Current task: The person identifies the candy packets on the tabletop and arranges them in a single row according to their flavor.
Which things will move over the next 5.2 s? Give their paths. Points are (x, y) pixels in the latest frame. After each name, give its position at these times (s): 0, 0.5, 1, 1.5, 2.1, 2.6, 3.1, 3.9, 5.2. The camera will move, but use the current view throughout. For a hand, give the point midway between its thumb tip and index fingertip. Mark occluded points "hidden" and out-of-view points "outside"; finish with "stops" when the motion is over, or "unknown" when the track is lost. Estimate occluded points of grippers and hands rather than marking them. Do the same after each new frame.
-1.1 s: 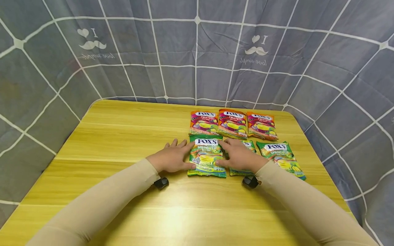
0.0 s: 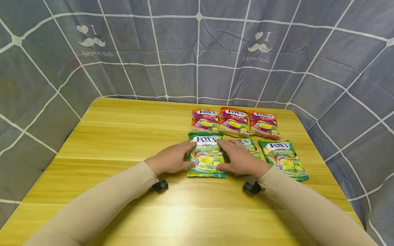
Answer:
green Fox's candy packet: (206, 155) (189, 145) (153, 137) (128, 147) (111, 139) (107, 136) stops
left hand: (195, 153) (179, 143) (144, 133) (121, 144) (101, 138) (96, 135) (97, 135) (110, 128) (234, 155)
right hand: (214, 153) (197, 143) (161, 134) (136, 143) (119, 140) (113, 138) (113, 138) (134, 136) (247, 151)

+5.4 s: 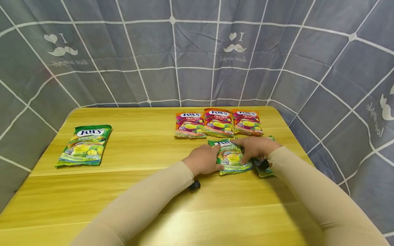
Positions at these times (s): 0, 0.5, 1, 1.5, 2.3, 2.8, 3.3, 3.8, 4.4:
green Fox's candy packet: (231, 156) (231, 157) (231, 157) (231, 157) (213, 150) (176, 146) (156, 149) (148, 148) (138, 143)
left hand: (220, 157) (220, 159) (220, 159) (220, 159) (203, 146) (169, 143) (147, 148) (135, 146) (127, 144)
right hand: (232, 152) (232, 153) (232, 153) (232, 153) (216, 145) (181, 142) (162, 146) (154, 149) (145, 144)

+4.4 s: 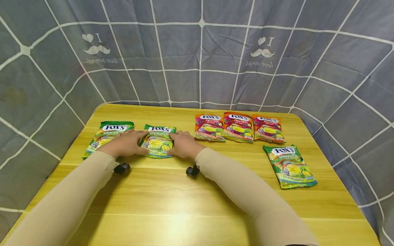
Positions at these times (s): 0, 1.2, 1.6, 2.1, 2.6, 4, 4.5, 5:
green Fox's candy packet: (158, 141) (149, 141) stops
left hand: (148, 141) (139, 142) (139, 142) (139, 142) (139, 143) (164, 137) (234, 154) (267, 168)
right hand: (165, 143) (155, 143) (155, 143) (155, 143) (154, 143) (200, 143) (274, 152) (293, 164)

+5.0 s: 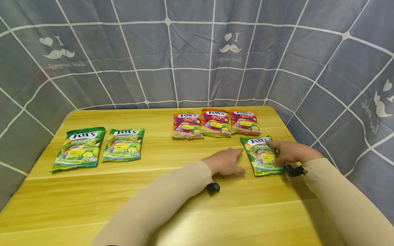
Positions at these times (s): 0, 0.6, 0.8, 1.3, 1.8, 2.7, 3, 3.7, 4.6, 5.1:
green Fox's candy packet: (263, 156) (260, 156) (259, 156) (246, 150) (216, 141) (169, 141) (162, 142) (156, 142) stops
left hand: (243, 160) (252, 161) (251, 160) (236, 152) (209, 143) (161, 140) (153, 141) (149, 142) stops
right hand: (268, 153) (265, 155) (265, 155) (252, 149) (224, 139) (178, 138) (171, 139) (165, 141) stops

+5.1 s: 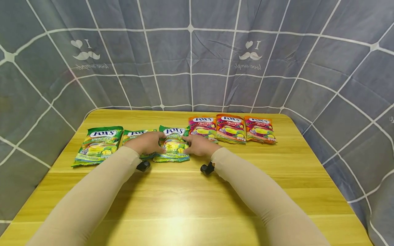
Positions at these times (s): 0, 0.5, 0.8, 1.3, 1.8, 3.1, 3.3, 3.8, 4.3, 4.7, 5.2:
red-orange Fox's candy packet: (203, 129) (203, 129) (203, 129) (203, 129) (203, 129) (202, 128) (203, 128) (205, 127) (207, 128) (208, 128) (209, 135)
left hand: (165, 145) (165, 145) (165, 145) (165, 145) (164, 144) (194, 129) (195, 129) (200, 127) (201, 128) stops
right hand: (179, 144) (179, 144) (179, 144) (179, 144) (180, 144) (204, 129) (207, 128) (210, 125) (213, 126) (212, 124) (215, 130)

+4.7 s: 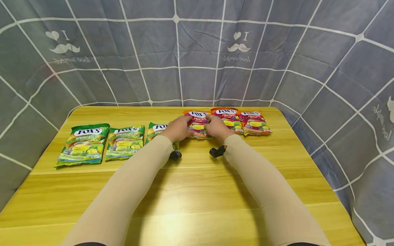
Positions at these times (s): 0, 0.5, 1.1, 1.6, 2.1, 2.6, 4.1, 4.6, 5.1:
red-orange Fox's candy packet: (198, 124) (200, 132) (199, 140) stops
left hand: (192, 125) (193, 127) (190, 140) (190, 141) (189, 141) (189, 142) (189, 142) (209, 125) (221, 126)
right hand: (203, 121) (205, 126) (206, 139) (205, 140) (205, 140) (205, 140) (208, 138) (231, 121) (234, 121)

